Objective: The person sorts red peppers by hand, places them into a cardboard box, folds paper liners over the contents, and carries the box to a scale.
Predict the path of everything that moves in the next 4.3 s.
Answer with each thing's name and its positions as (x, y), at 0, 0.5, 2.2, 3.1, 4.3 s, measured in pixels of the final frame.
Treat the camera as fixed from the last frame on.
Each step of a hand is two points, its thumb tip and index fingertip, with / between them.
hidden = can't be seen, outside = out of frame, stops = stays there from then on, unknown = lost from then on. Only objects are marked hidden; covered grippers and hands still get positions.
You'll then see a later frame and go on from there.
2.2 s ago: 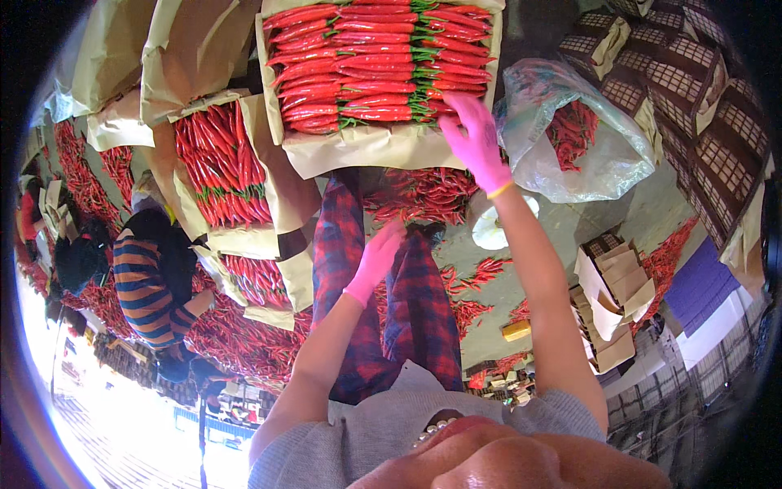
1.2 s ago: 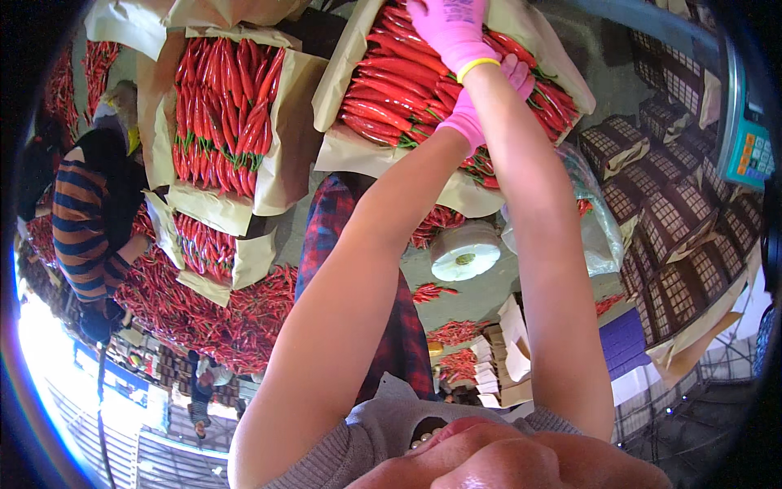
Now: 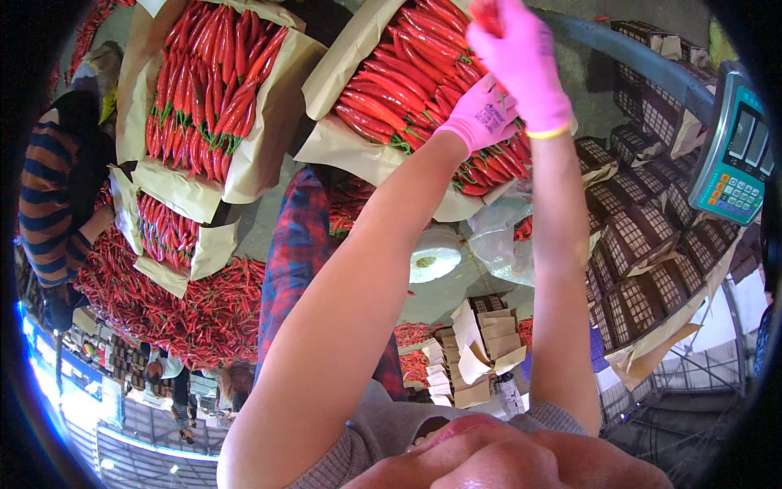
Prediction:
left hand: (502, 102)/(518, 87) (511, 111)/(526, 92) (333, 289)/(333, 272) (500, 120)/(522, 99) (440, 213)/(442, 194)
right hand: (459, 26)/(463, 14) (434, 35)/(430, 28) (367, 317)/(373, 311) (515, 168)/(515, 163) (534, 184)/(539, 179)

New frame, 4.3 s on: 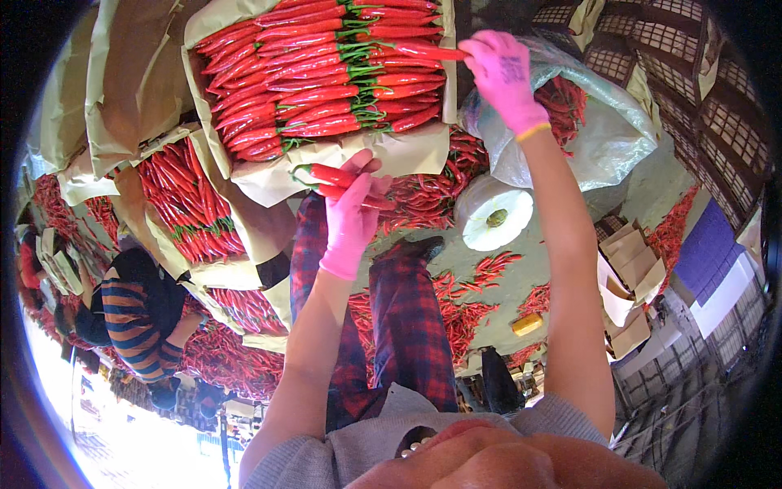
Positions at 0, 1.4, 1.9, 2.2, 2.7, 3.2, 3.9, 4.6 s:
handful of red peppers: (342, 186) (303, 37) (357, 225) (331, 240) (339, 249) (321, 228) (313, 241) (317, 237)
left hand: (365, 175)/(363, 154) (308, 21)/(313, 7) (378, 228)/(379, 219) (345, 243)/(341, 223) (356, 254)/(351, 231) (342, 235)/(336, 205) (321, 247)/(324, 214) (327, 246)/(328, 215)
right hand: (470, 60)/(466, 50) (492, 54)/(495, 40) (388, 265)/(386, 234) (414, 154)/(414, 138) (419, 128)/(417, 115) (346, 169)/(339, 149) (363, 42)/(357, 34) (405, 60)/(394, 60)

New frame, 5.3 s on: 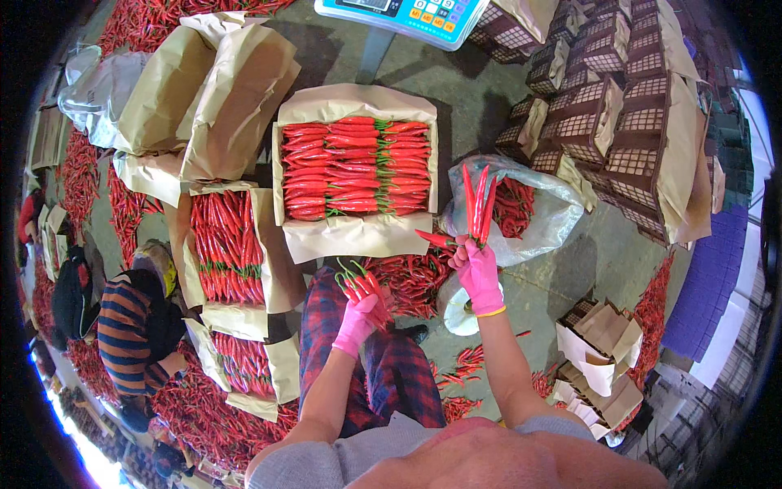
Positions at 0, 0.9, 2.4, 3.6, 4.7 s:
handful of red peppers: (365, 291) (353, 304) (367, 190) (472, 364) hidden
small bunch of long red peppers: (477, 210) (386, 132) (468, 189) (471, 370) hidden
left hand: (373, 297)/(376, 283) (360, 304)/(363, 294) (372, 189)/(383, 185) (475, 370)/(474, 364) (297, 264)/(293, 255)
right hand: (468, 239)/(460, 240) (396, 150)/(397, 149) (453, 211)/(447, 208) (462, 372)/(458, 372) (416, 227)/(417, 215)

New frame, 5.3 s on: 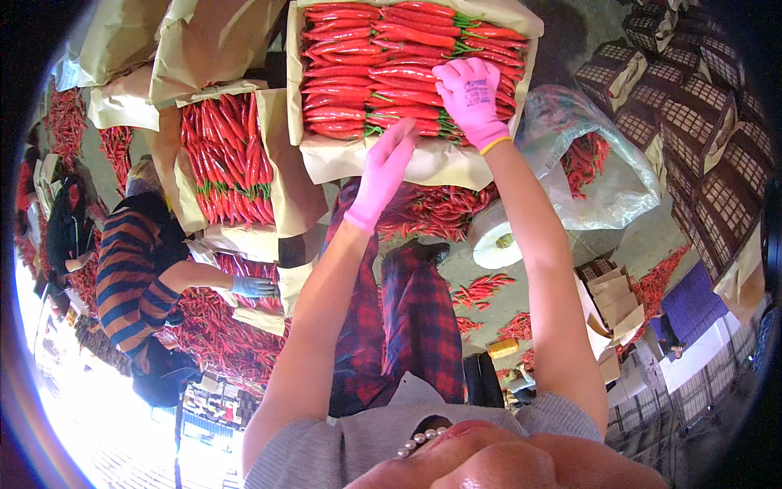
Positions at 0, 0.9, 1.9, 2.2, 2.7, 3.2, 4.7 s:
brown paper liner: (409, 83) (405, 90) (408, 79) (406, 82) (407, 82) (408, 67) (409, 65)
left hand: (407, 138)/(409, 119) (275, 136)/(286, 123) (383, 87)/(372, 48) (438, 119)/(453, 82) (453, 126)/(467, 105) (453, 126)/(466, 107) (368, 48)/(360, 20)
right hand: (441, 82)/(440, 75) (532, 141)/(531, 133) (528, 57)/(535, 42) (490, 58)/(514, 40) (496, 74)/(518, 55) (534, 18)/(540, 17) (475, 20)/outside

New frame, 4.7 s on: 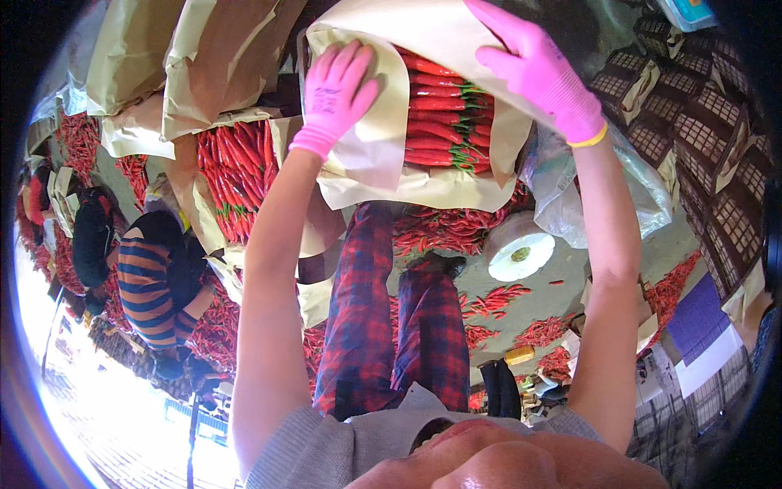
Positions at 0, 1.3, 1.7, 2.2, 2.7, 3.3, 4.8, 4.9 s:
brown paper liner: (418, 98) (435, 117) (433, 116) (430, 130) (431, 137) (428, 139) (427, 113) (425, 115)
left hand: (376, 80)/(365, 51) (456, 130)/(479, 112) (449, 158)/(481, 147) (445, 154)/(481, 143) (444, 139)/(469, 130) (441, 128)/(465, 122) (417, 129)/(445, 110) (402, 127)/(431, 104)
right hand: (482, 59)/(459, 17) (429, 172)/(420, 144) (534, 138)/(520, 125) (428, 181)/(427, 177) (429, 170)/(430, 161) (444, 148)/(442, 147) (523, 125)/(512, 119) (524, 127)/(513, 121)

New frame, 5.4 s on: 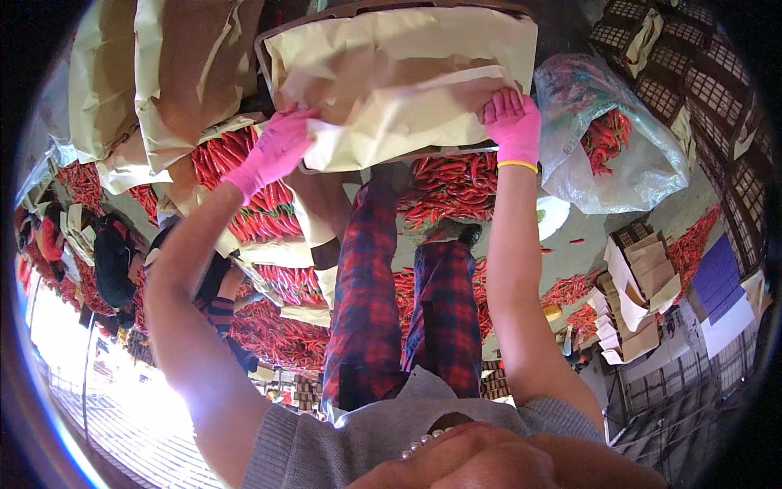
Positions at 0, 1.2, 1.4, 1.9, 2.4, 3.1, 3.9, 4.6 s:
paper-lined crate of red peppers: (401, 86) (401, 86) (401, 86) (401, 86) (407, 83) (410, 134) (514, 380) (607, 353)
brown paper liner: (401, 86) (397, 82) (405, 83) (405, 83) (405, 83) (432, 143) (531, 404) (618, 371)
left hand: (308, 142)/(312, 134) (301, 123)/(247, 115) (293, 172)/(235, 145) (293, 185)/(237, 140) (297, 120)/(286, 120) (282, 156)/(275, 145) (548, 409)/(548, 408) (646, 358)/(648, 349)
right hand: (520, 92)/(514, 92) (531, 88)/(512, 85) (541, 133)/(541, 116) (534, 148)/(567, 115) (518, 81)/(535, 76) (511, 160)/(520, 146) (508, 404)/(512, 399) (580, 387)/(581, 384)

